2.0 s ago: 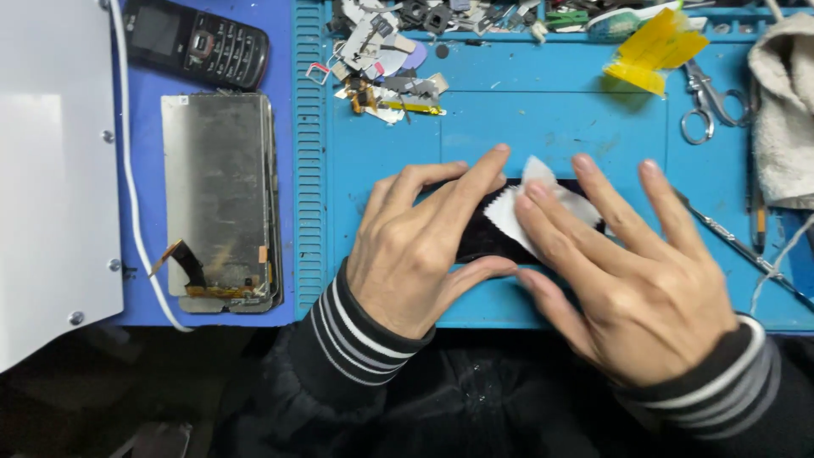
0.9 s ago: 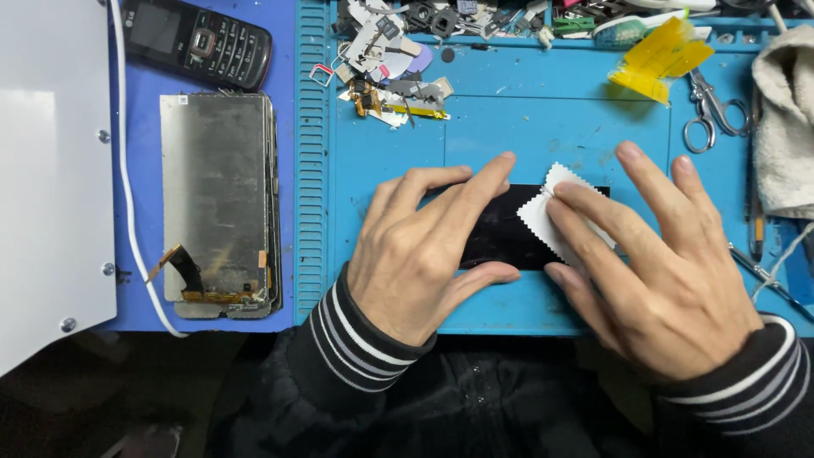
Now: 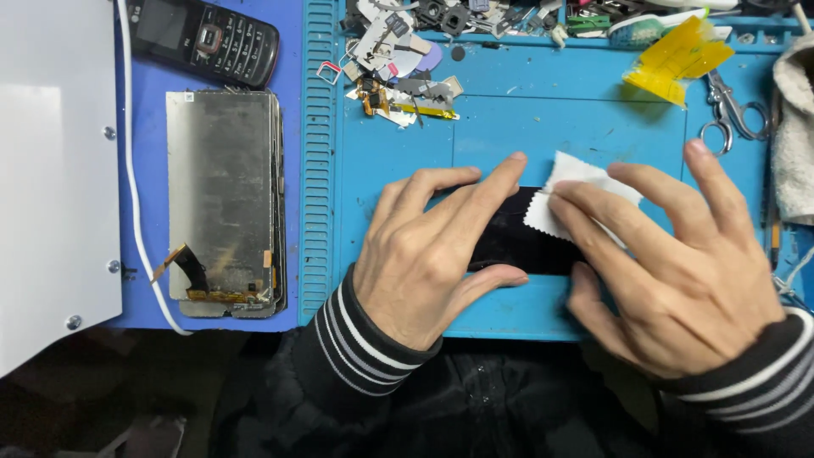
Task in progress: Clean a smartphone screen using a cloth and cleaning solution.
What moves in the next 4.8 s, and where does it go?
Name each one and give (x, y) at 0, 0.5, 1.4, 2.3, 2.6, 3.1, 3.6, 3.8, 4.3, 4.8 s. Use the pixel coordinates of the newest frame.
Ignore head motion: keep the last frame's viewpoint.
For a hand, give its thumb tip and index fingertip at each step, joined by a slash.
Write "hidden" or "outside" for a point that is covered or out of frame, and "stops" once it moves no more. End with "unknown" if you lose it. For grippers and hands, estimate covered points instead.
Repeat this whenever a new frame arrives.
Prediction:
white cleaning cloth: (575, 195) (582, 197) (565, 236) (524, 201) (517, 211) (516, 209) (519, 214) (518, 223) (530, 217) (504, 209)
left hand: (516, 284)/(516, 156) (515, 285)/(516, 158) (521, 291)/(515, 160) (483, 290)/(465, 153) (481, 289)/(460, 151) (478, 292)/(455, 151) (485, 295)/(448, 145) (487, 295)/(446, 149) (476, 293)/(446, 141) (486, 294)/(466, 143)
right hand: (590, 264)/(561, 192) (579, 277)/(557, 196) (550, 340)/(541, 239) (517, 309)/(504, 213) (520, 314)/(504, 220) (522, 314)/(499, 220) (514, 324)/(501, 219) (508, 324)/(492, 224) (516, 317)/(500, 217) (504, 329)/(493, 215)

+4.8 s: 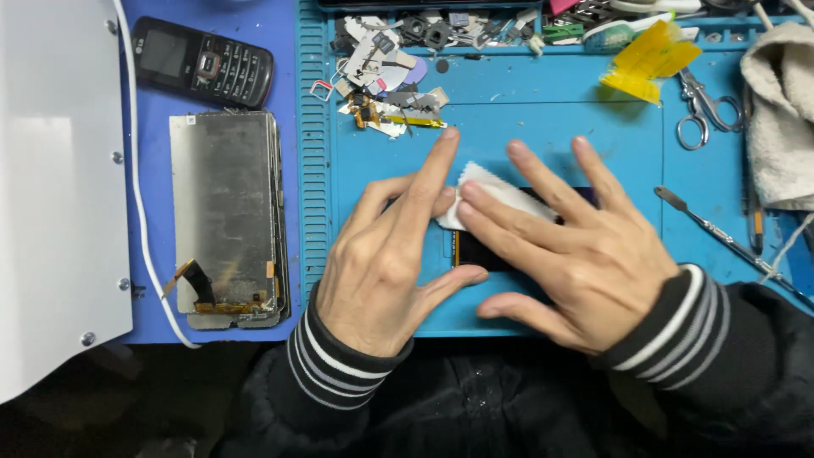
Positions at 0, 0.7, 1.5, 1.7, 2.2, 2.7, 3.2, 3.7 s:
white cleaning cloth: (487, 200) (624, 201) (637, 239) (626, 245) (434, 200) (392, 234) (237, 186) (45, 150)
clear spray bottle: hidden outside outside outside outside outside hidden (358, 250)
left hand: (477, 283)/(445, 137) (488, 282)/(463, 147) (499, 286)/(475, 152) (519, 311)/(490, 172) (446, 228)/(419, 233) (371, 252)/(333, 245) (194, 219)/(235, 161) (16, 227)/(98, 135)
right hand: (495, 314)/(478, 206) (592, 314)/(591, 198) (639, 281)/(646, 253) (648, 276)/(651, 243) (535, 87)/(516, 112) unknown

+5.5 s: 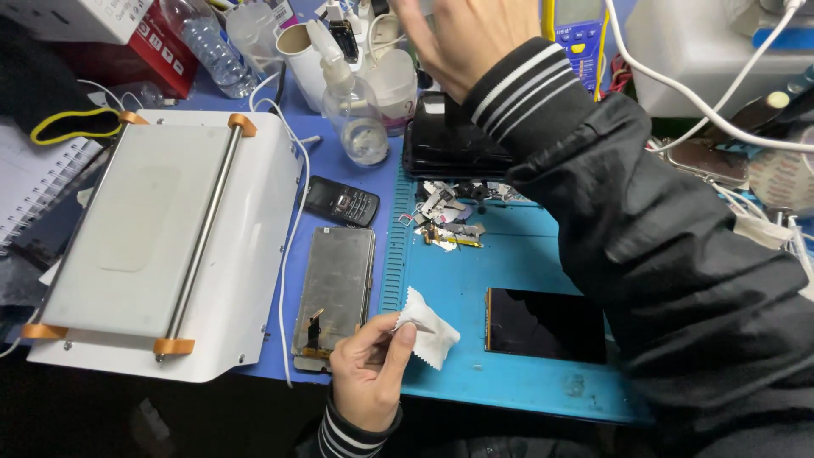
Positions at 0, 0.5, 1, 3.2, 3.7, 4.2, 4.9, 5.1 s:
white cleaning cloth: (427, 329) (427, 329) (428, 332) (679, 339) (678, 341) (683, 347) (590, 376) (597, 385)

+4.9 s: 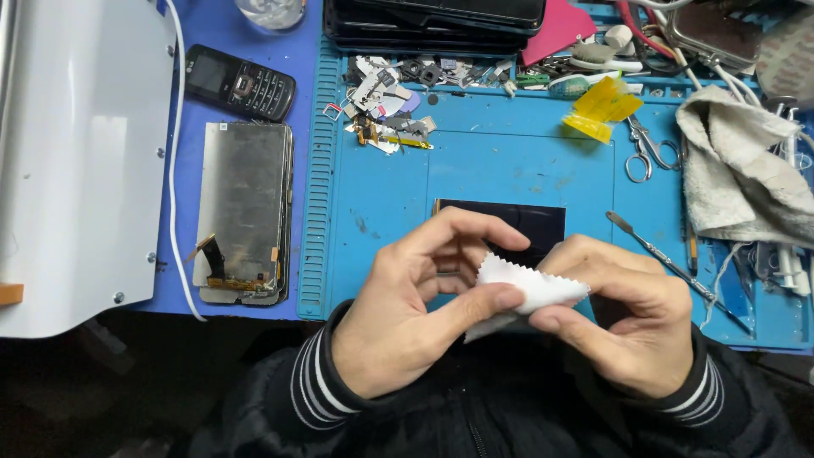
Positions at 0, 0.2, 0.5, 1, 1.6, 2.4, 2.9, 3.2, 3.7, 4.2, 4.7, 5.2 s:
white cleaning cloth: (525, 293) (532, 305) (581, 312) (530, 329) (472, 256) (452, 255) (449, 244) (447, 257) (447, 262) (448, 275) stops
left hand: (514, 303)/(516, 249) (514, 295)/(506, 225) (540, 327)/(532, 283) (513, 373)/(506, 379) (442, 288)/(412, 175) (450, 308)/(421, 183) (454, 314)/(416, 177) (453, 312)/(414, 176) (456, 310)/(420, 177) (462, 315)/(416, 175) (460, 326)/(419, 179) (464, 326)/(411, 175)
right hand: (537, 322)/(534, 307) (545, 328)/(540, 318) (601, 294)/(597, 293) (517, 349)/(517, 325) (493, 273)/(476, 258) (471, 276)/(459, 256) (469, 259)/(452, 246) (465, 273)/(454, 259) (467, 281)/(450, 263) (467, 294)/(460, 284) (473, 295)/(452, 277) (479, 300)/(455, 275)

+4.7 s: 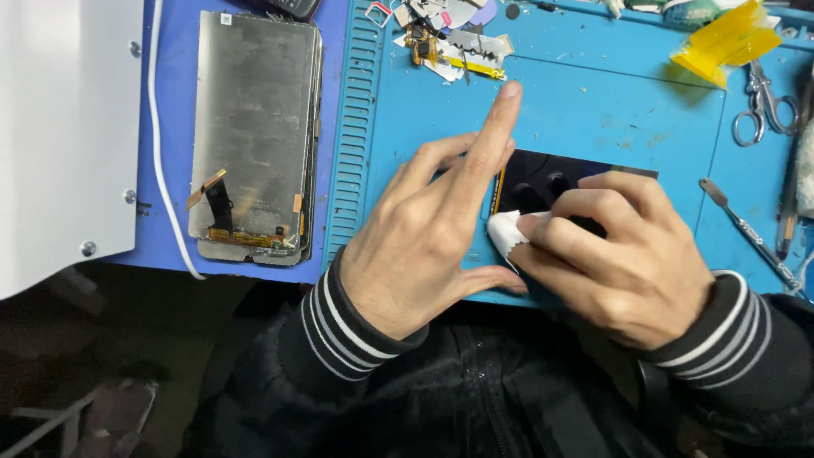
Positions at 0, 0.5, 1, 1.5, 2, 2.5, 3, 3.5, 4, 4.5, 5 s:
white cleaning cloth: (506, 234) (507, 236) (517, 240) (513, 242) (504, 211) (516, 171) (505, 231) (520, 167) (597, 184) (552, 175) (520, 192)
left hand: (511, 294)/(511, 107) (515, 294)/(504, 100) (516, 296)/(509, 105) (512, 294)/(511, 110) (512, 298)/(501, 104) (513, 296)/(499, 99) (518, 291)/(500, 94) (518, 287)/(508, 105) (500, 249)/(507, 104) stops
right hand: (533, 261)/(512, 238) (543, 268)/(516, 236) (546, 273)/(524, 244) (542, 273)/(521, 248) (530, 251)/(505, 213) (542, 197)/(520, 172) (536, 274)/(510, 235) (539, 190)/(518, 163) (617, 219)/(593, 184) (556, 213)/(547, 173) (525, 228)/(518, 193)

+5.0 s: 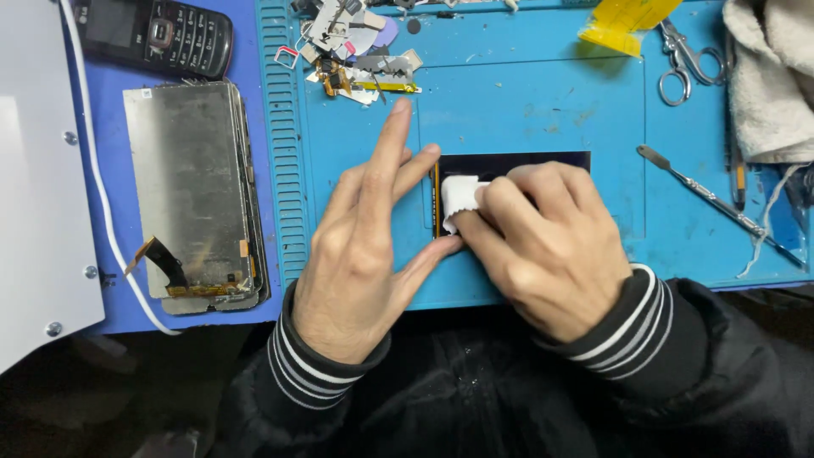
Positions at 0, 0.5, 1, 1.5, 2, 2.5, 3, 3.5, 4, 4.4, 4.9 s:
white cleaning cloth: (459, 197) (558, 215) (588, 209) (592, 160) (598, 190) (599, 188) (594, 181) (588, 220) (546, 231) (535, 207) (458, 245)
left hand: (454, 253)/(409, 126) (455, 250)/(414, 117) (457, 242)/(453, 162) (456, 246)/(451, 167) (457, 246)/(449, 163) (458, 245)/(451, 163) (455, 245)/(447, 163) (457, 245)/(448, 167) (453, 250)/(447, 174) (456, 251)/(445, 177) (406, 244)/(444, 180)
right hand: (471, 231)/(458, 199) (584, 239)/(561, 211) (614, 228)/(594, 201) (612, 169)/(598, 153) (622, 209)/(600, 184) (616, 201)/(603, 182) (620, 201)/(598, 181) (617, 253)/(589, 223) (562, 269)/(548, 229) (554, 232)/(539, 205) (478, 271)/(456, 247)

